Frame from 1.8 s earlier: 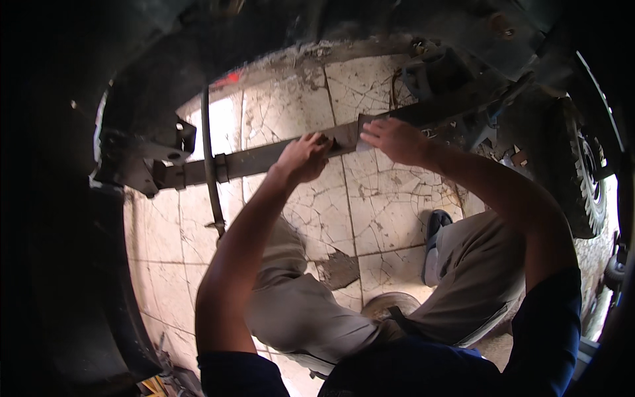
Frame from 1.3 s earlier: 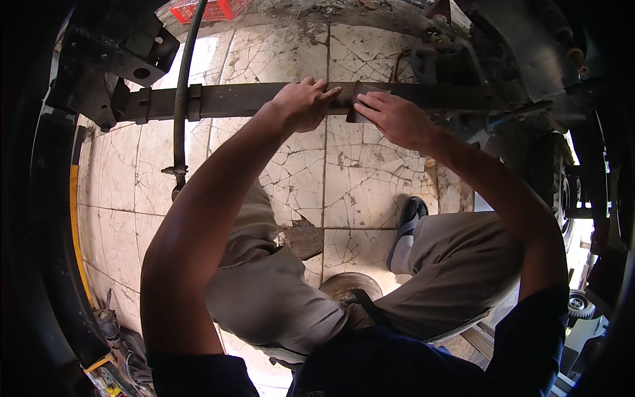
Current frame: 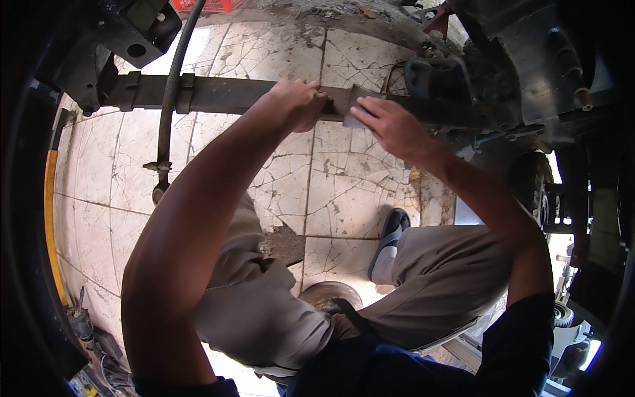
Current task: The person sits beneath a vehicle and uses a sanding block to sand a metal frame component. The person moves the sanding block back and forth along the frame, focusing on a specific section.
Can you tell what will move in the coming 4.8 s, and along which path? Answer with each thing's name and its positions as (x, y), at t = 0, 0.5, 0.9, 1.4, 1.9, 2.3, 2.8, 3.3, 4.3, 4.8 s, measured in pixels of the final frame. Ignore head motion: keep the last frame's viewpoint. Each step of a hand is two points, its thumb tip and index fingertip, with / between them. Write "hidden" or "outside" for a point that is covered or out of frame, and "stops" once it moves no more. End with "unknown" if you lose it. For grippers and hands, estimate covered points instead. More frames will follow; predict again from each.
left hand: (317, 115)/(323, 97) (311, 118)/(326, 98) (303, 119)/(327, 93) stops
right hand: (372, 127)/(355, 110) (370, 126)/(354, 109) (368, 124)/(354, 108) (358, 128)/(347, 113) (361, 119)/(354, 105) (358, 118)/(352, 106) (361, 122)/(349, 108) (353, 126)/(343, 115) (356, 129)/(349, 112) (364, 122)/(357, 109)

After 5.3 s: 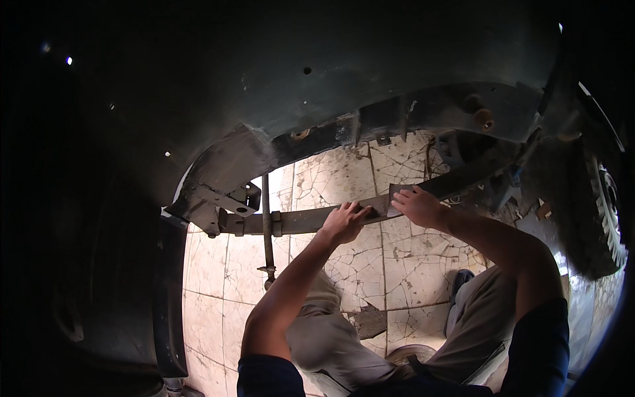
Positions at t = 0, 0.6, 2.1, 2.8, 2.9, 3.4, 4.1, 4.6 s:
folded sandpaper piece: (399, 198) (390, 216) (399, 209) (393, 212) (402, 199) (352, 203) (330, 216) (332, 211)
left hand: (361, 227)/(370, 206) (362, 227)/(372, 206) (362, 230)/(371, 210) (361, 226)/(370, 207) (358, 227)/(367, 209) (310, 220)/(312, 198) (290, 218)/(289, 203) (288, 239)/(284, 198)
right hand: (405, 214)/(393, 206) (403, 224)/(390, 219) (409, 216)/(400, 209) (404, 220)/(394, 213) (410, 210)/(404, 205) (367, 206)/(350, 202) (332, 231)/(322, 218) (337, 223)/(321, 212)

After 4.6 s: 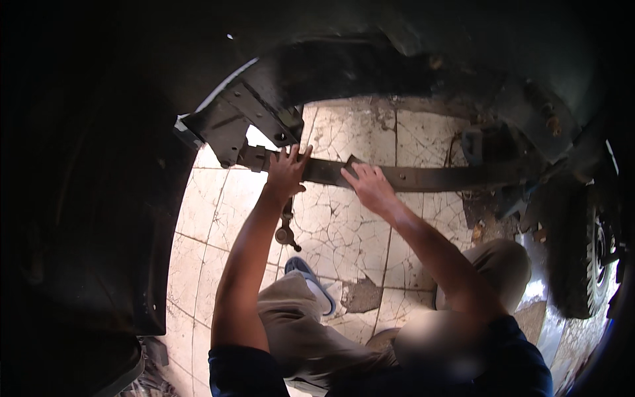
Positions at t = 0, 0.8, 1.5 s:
left hand: (301, 190)/(310, 144) (305, 168)/(308, 143) (301, 197)/(291, 203)

